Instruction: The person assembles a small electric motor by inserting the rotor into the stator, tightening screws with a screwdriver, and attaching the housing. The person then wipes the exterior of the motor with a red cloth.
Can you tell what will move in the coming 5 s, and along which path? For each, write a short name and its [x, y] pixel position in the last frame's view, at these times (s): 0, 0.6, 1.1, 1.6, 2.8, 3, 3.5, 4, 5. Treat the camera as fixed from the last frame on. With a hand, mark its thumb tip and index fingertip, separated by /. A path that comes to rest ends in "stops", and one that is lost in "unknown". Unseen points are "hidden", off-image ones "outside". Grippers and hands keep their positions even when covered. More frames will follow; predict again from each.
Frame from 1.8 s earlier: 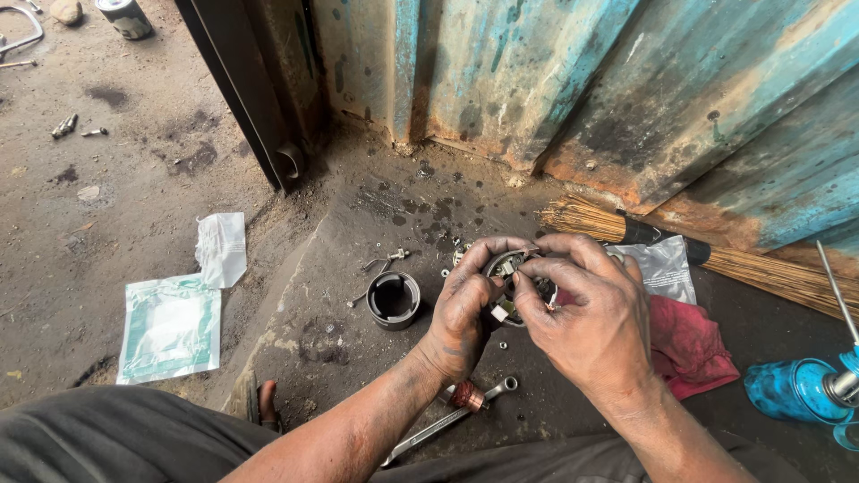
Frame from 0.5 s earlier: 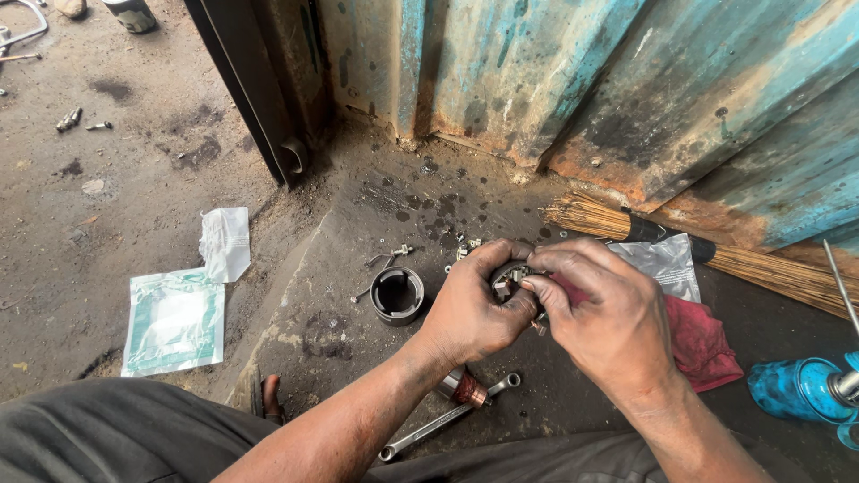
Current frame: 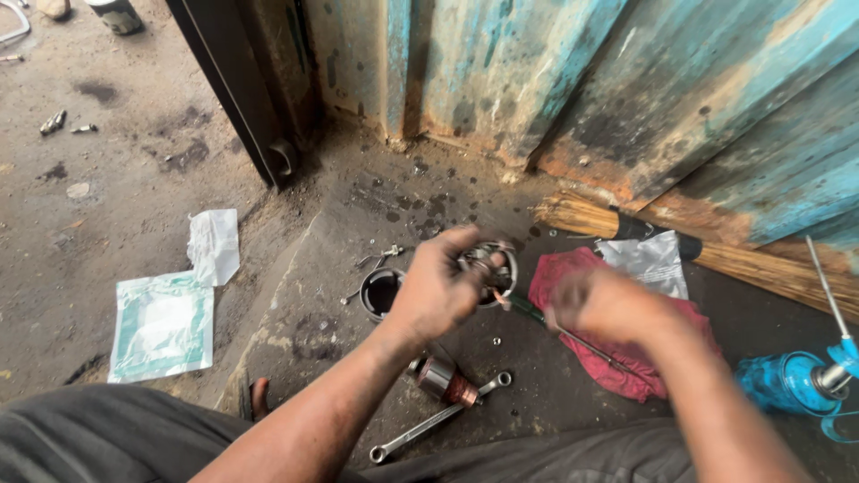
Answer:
round motor end cap with brush holder: [489, 271] [493, 282] [508, 296] [511, 299] [515, 290] [515, 290] [518, 294] [516, 292] [492, 288]
green-handled screwdriver: [564, 331] [633, 261] [692, 250] [679, 244] [684, 286] [667, 328] [677, 314] [664, 299] [572, 344]
left hand: [501, 259]/[512, 243] [509, 268]/[512, 254] [518, 284]/[520, 266] [519, 295]/[518, 276] [516, 285]/[530, 261] [518, 280]/[534, 259] [527, 285]/[539, 265] [520, 285]/[534, 262] [459, 211]/[493, 217]
right hand: [554, 321]/[559, 318] [626, 270]/[630, 290] [587, 267]/[586, 251] [573, 275]/[571, 262] [560, 274]/[579, 265] [551, 282]/[568, 274] [554, 280]/[571, 273] [544, 276]/[565, 267] [521, 273]/[502, 253]

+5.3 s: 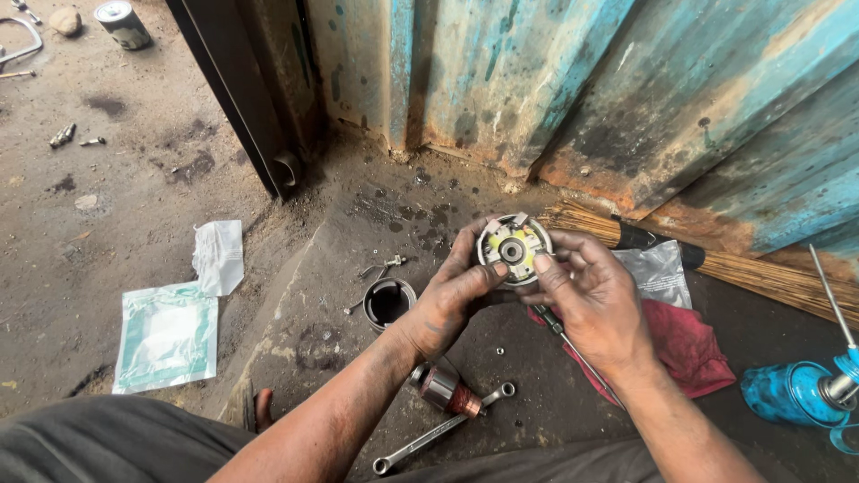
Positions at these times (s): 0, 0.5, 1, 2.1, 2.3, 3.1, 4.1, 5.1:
round motor end cap with brush holder: [513, 250] [513, 264] [510, 282] [515, 293] [519, 290] [527, 316] [494, 275] [509, 303]
left hand: [507, 266]/[501, 219] [518, 300]/[516, 220] [503, 325]/[523, 244] [510, 332]/[535, 252] [514, 335]/[535, 248] [516, 371]/[538, 289] [450, 222]/[502, 251] [482, 233]/[510, 284]
right hand: [541, 263]/[537, 238] [547, 264]/[534, 243] [542, 297]/[527, 266] [527, 300]/[525, 287] [532, 304]/[526, 291] [531, 317]/[549, 285] [519, 336]/[526, 305] [510, 318]/[521, 296]

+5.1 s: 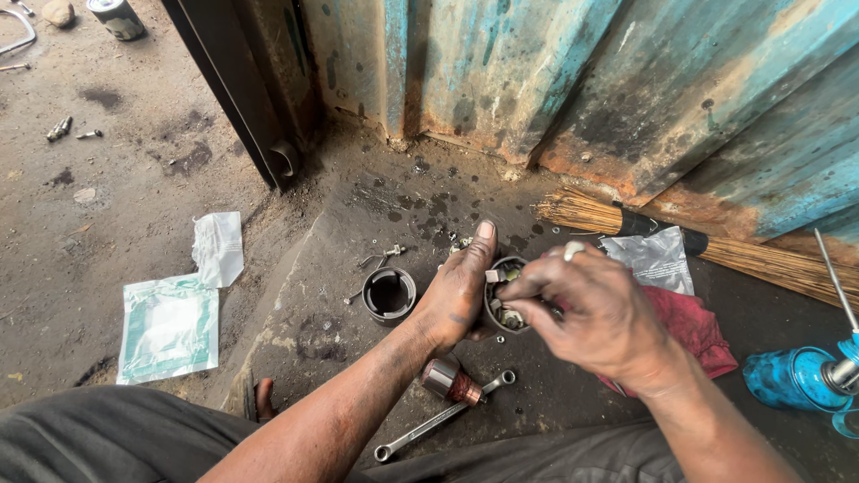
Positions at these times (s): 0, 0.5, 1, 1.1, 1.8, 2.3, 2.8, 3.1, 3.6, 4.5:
round motor end cap with brush holder: [510, 294] [507, 279] [496, 258] [497, 258] [510, 271] [510, 270] [510, 267] [512, 267] [518, 273] [516, 295]
left hand: [482, 222]/[511, 274] [478, 225]/[512, 250] [441, 220]/[489, 225] [439, 219]/[489, 224] [474, 234]/[503, 239] [479, 228]/[508, 232] [487, 234]/[499, 229] [502, 239]/[507, 226] [478, 231]/[515, 238] [501, 229]/[530, 257]
right hand: [511, 308]/[522, 286] [513, 309]/[520, 275] [500, 309]/[532, 279] [499, 309]/[522, 286] [518, 300]/[504, 277] [514, 285]/[516, 261] [529, 286]/[522, 271] [522, 298]/[523, 287] [523, 282]/[558, 296] [516, 296]/[527, 278]

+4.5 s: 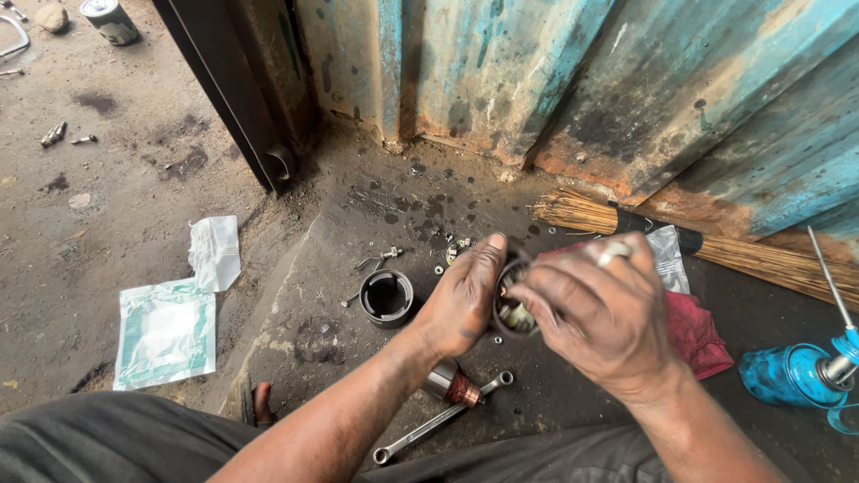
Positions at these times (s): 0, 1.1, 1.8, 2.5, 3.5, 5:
round motor end cap with brush holder: [515, 297] [498, 286] [497, 285] [502, 296] [485, 265] [414, 209]
left hand: [500, 231]/[529, 259] [473, 231]/[509, 245] [475, 236]/[503, 256] [472, 234]/[515, 261] [431, 229]/[475, 240] [345, 173]/[401, 174]
right hand: [515, 297]/[526, 279] [513, 294]/[525, 280] [509, 311]/[504, 299] [517, 300]/[527, 303] [477, 314]/[481, 289] [438, 412]/[439, 341]

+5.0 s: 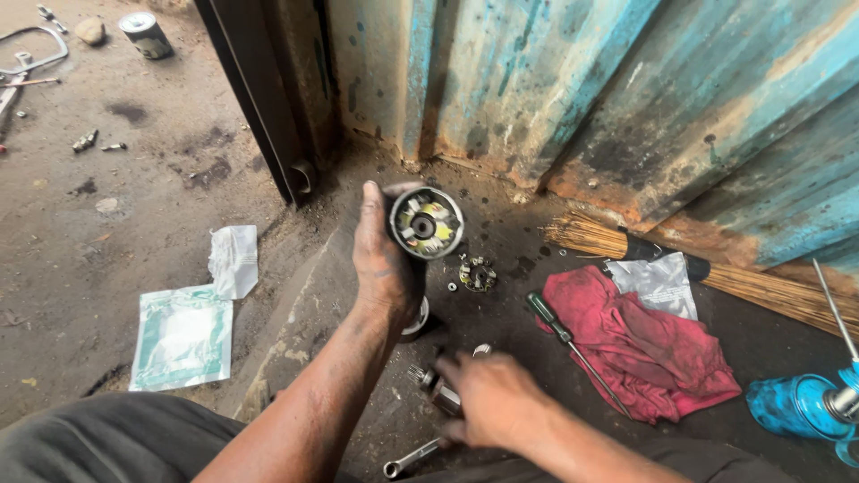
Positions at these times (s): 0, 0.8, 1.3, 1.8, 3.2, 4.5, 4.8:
round motor end cap with brush holder: [425, 223] [480, 261] [498, 288] [504, 291] [479, 284] [490, 291] [521, 349]
green-handled screwdriver: [572, 346] [572, 346] [572, 346] [572, 346] hidden [658, 237] [707, 214]
motor rotor with copper windings: [446, 390] [585, 362] [566, 275] [554, 279] [512, 287] [493, 310] [539, 377]
left hand: [361, 185]/[414, 188] [429, 213]/[477, 228] [445, 230]/[503, 254] [454, 231]/[512, 261] [457, 233]/[485, 256] [487, 247]/[508, 265] [538, 295]/[558, 315]
right hand: [439, 425]/[443, 354] [608, 435]/[547, 359] [566, 299]/[579, 249] [547, 305]/[563, 253] [513, 314]/[534, 276] [665, 226]/[641, 224] [709, 209]/[699, 199]

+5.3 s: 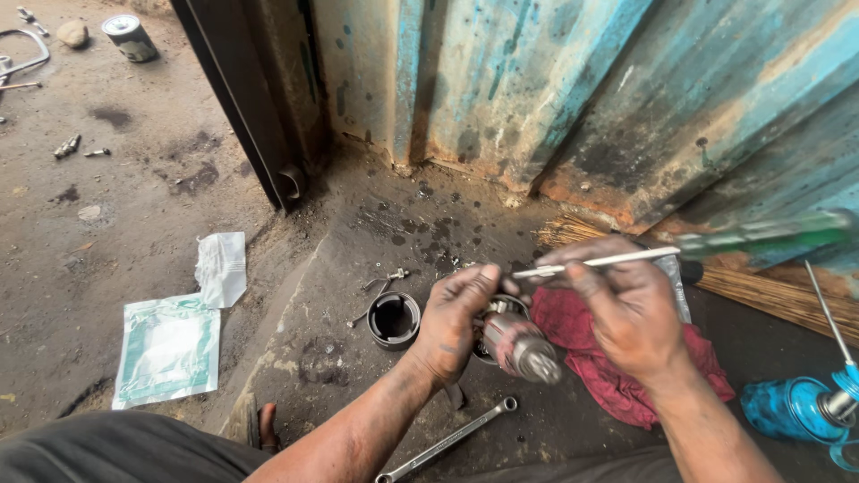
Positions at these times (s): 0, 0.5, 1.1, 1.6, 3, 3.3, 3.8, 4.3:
round motor end cap with brush holder: [499, 326] [496, 311] [494, 304] [489, 309] stops
green-handled screwdriver: [682, 248] [691, 322] [670, 314] [640, 306] [667, 338] [644, 347] [670, 329] [663, 338]
motor rotor with copper windings: [515, 343] [503, 340] [505, 326] [504, 325] [505, 340] stops
left hand: [492, 267]/[515, 293] [477, 262]/[508, 276] [476, 262]/[504, 271] [477, 266]/[499, 274] [480, 273]/[506, 283] [478, 272]/[501, 280] [472, 270]/[499, 280] [472, 270]/[498, 279]
right hand: [574, 273]/[564, 264] [558, 315]/[564, 304] [544, 296]/[552, 289] [526, 293]/[527, 286] [542, 310]/[544, 303] [531, 311]/[533, 305] [541, 311]/[545, 304] [540, 310]/[539, 304]

